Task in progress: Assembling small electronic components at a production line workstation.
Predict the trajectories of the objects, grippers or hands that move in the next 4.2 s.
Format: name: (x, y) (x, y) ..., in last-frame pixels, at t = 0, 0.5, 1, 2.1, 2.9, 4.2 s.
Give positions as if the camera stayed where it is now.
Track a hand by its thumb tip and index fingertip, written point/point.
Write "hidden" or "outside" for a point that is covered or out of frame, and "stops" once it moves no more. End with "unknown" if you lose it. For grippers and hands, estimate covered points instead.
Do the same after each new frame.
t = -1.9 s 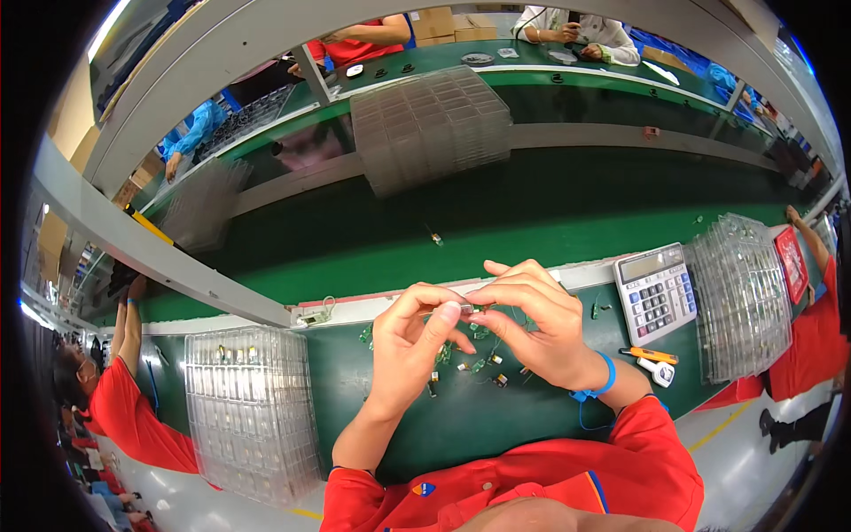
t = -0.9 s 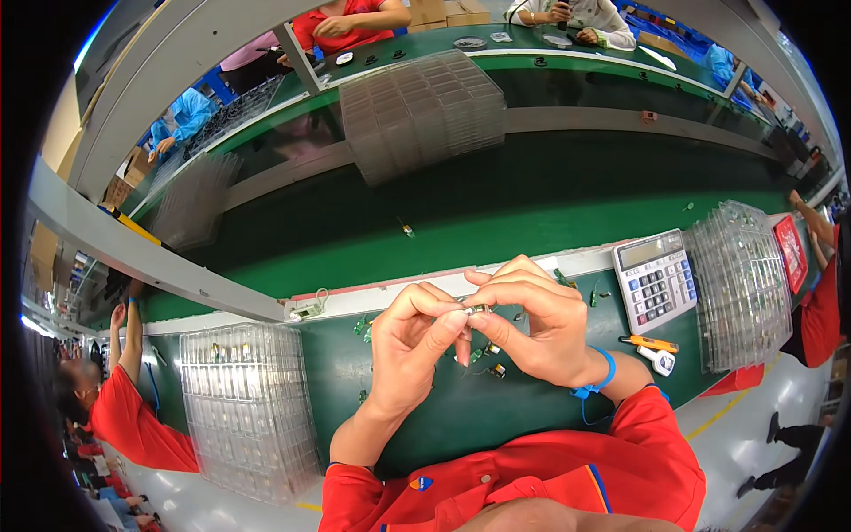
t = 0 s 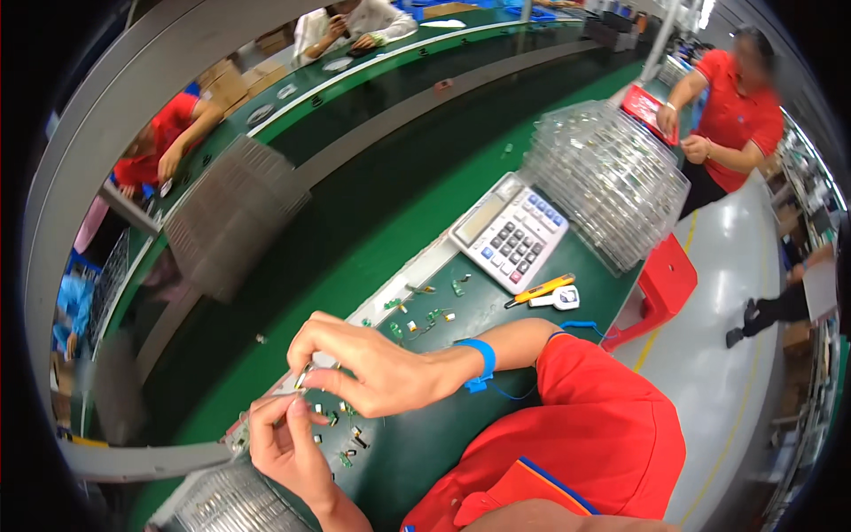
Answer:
small green circuit board with battery and wire: (300, 382) (308, 351) (302, 450) outside hidden hidden
left hand: (297, 400)/(296, 395) (313, 404)/(290, 389) (313, 443)/(297, 439) outside (240, 417)/(237, 422) (311, 319)/(309, 321)
right hand: (316, 380)/(306, 367) (313, 344)/(309, 344) (320, 444)/(308, 440) (332, 340)/(328, 340) (345, 331)/(330, 331) (324, 306)/(323, 297)

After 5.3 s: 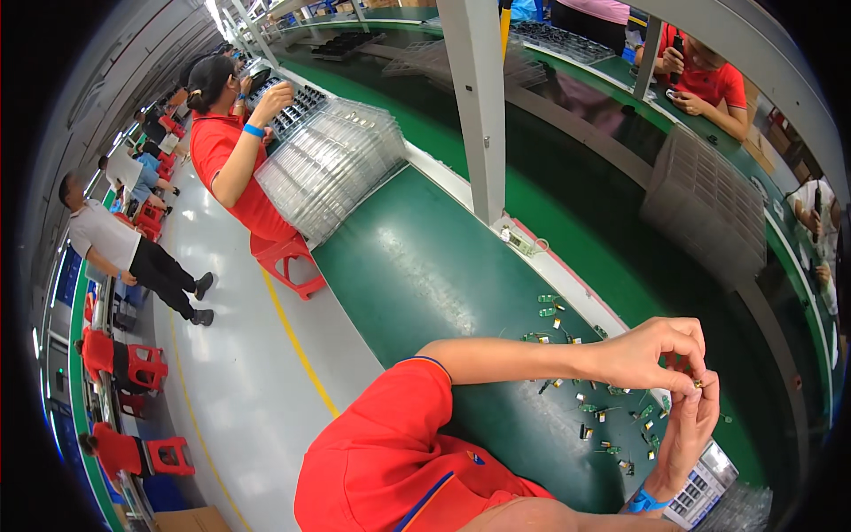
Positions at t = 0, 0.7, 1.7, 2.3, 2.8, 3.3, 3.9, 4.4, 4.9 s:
small green circuit board with battery and wire: (697, 383) (665, 285) (677, 319) (633, 275) (482, 268) (443, 247) stops
small green circuit board with battery and wire: hidden hidden (718, 403) (705, 395) (683, 339) (611, 367) (613, 368) (621, 383) (604, 392)
left hand: (686, 396)/(695, 382) (657, 277)/(660, 272) (667, 308)/(675, 306) (623, 278)/(629, 269) (475, 269)/(479, 259) (619, 363)/(630, 356) (622, 354)/(621, 357) (609, 396)/(631, 381) (593, 409)/(617, 392)
right hand: (697, 384)/(687, 377) (733, 368)/(737, 366) (738, 378)/(740, 377) (710, 399)/(714, 388) (682, 349)/(680, 342) (615, 378)/(613, 367) (631, 376)/(615, 367) (636, 392)/(619, 390) (613, 402)/(600, 399)

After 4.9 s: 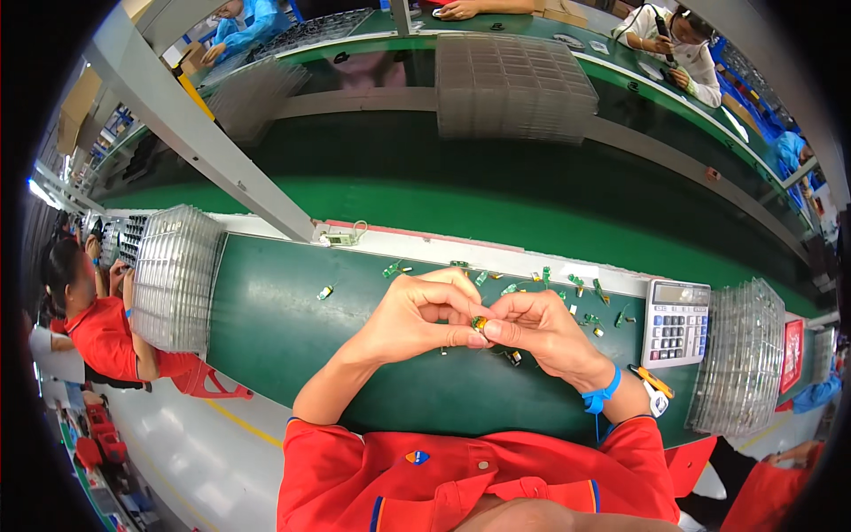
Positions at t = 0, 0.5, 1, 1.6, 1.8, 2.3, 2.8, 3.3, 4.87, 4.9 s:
small green circuit board with battery and wire: (480, 323) (326, 289) stops
small green circuit board with battery and wire: (391, 269) (391, 269) (429, 265) (490, 260) (488, 274) (490, 286) (488, 291) (491, 288) stops
left hand: (478, 346)/(489, 317) (329, 289)/(328, 275) (380, 268)/(379, 266) (464, 264)/(483, 247) (468, 274)/(481, 259) (478, 293)/(482, 278) stops
right hand: (490, 329)/(479, 333) (511, 261)/(506, 245) (509, 266)/(505, 260) (503, 280)/(507, 256) (506, 285)/(511, 269) (520, 302)/(513, 291) (512, 303)/(511, 292) (502, 302)/(508, 294) (497, 303)/(509, 285) (496, 304)/(508, 286)

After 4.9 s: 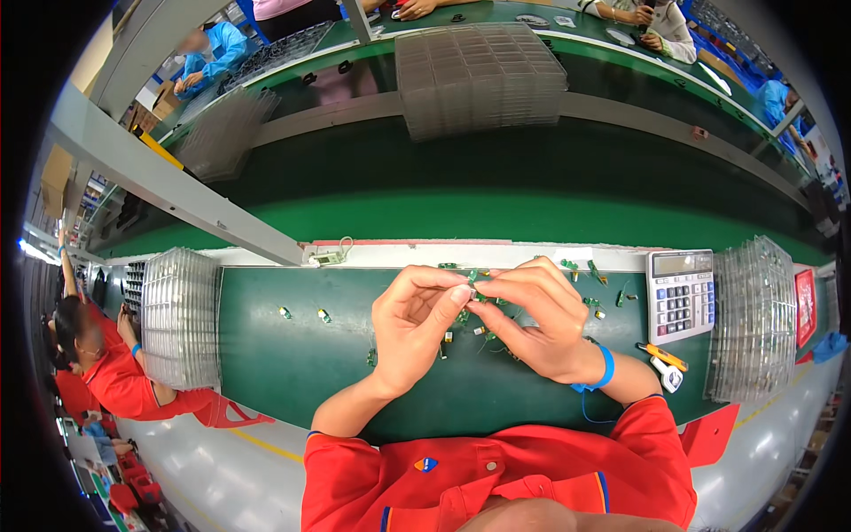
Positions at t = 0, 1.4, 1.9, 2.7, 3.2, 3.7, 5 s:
small green circuit board with battery and wire: (285, 313) (285, 313) (285, 313) (285, 313) (292, 304) (299, 296) (154, 293)
small green circuit board with battery and wire: (324, 315) (324, 315) (324, 315) (324, 315) (324, 315) (324, 315) (159, 294)
small green circuit board with battery and wire: (475, 290) (483, 305) (496, 302) hidden hidden hidden hidden
left hand: (461, 295)/(459, 282) (473, 317)/(479, 299) (485, 317)/(487, 293) (356, 322)/(353, 316) (306, 290)/(291, 303) (310, 289)/(301, 299) (167, 289)/(160, 293)
right hand: (481, 305)/(488, 286) (489, 317)/(490, 292) (491, 304)/(496, 295) (463, 343)/(448, 328) (464, 345)/(453, 342) (467, 337)/(456, 333) (471, 312)/(462, 306)

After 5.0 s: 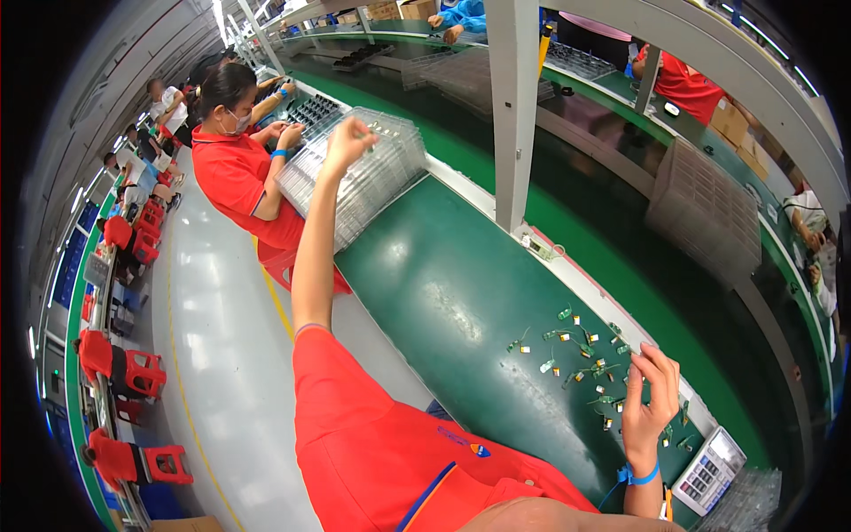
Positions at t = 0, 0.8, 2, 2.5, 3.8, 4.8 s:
small green circuit board with battery and wire: (566, 314) (566, 314) (629, 331) (639, 339) (640, 353) (641, 350)
left hand: (375, 141)/(366, 137) (364, 122)/(355, 124) (628, 336)/(630, 325) (636, 346)/(646, 335) stops
right hand: (636, 367)/(638, 359) (642, 364)/(645, 356) (642, 351)/(655, 336) (650, 365)/(663, 351) (653, 366)/(660, 362) (647, 365)/(668, 353)

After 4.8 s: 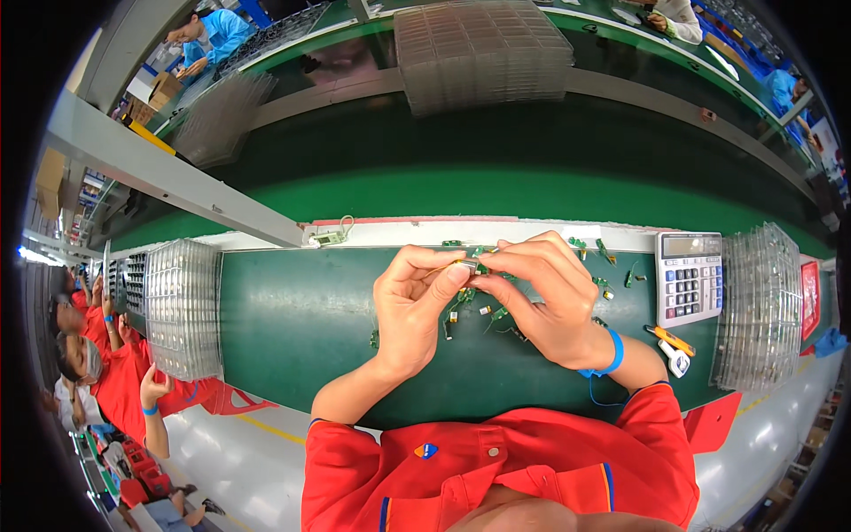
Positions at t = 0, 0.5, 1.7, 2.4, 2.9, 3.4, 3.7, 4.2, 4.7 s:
small green circuit board with battery and wire: (472, 266) (477, 273) (479, 286) (479, 274) (507, 271) (480, 269) (437, 255) (363, 273) (356, 277)
left hand: (459, 272)/(455, 260) (465, 284)/(448, 276) (464, 287)/(463, 276) (468, 287)/(471, 272) (498, 283)/(500, 273) (463, 287)/(461, 279) (376, 279)/(382, 269) (364, 264)/(364, 254) (449, 257)/(448, 237)
right hand: (486, 281)/(492, 259) (489, 282)/(498, 261) (487, 301)/(490, 276) (491, 285)/(492, 263) (521, 266)/(519, 259) (494, 265)/(500, 258) (449, 248)/(449, 240) (468, 220)/(473, 216) (465, 247)/(472, 241)

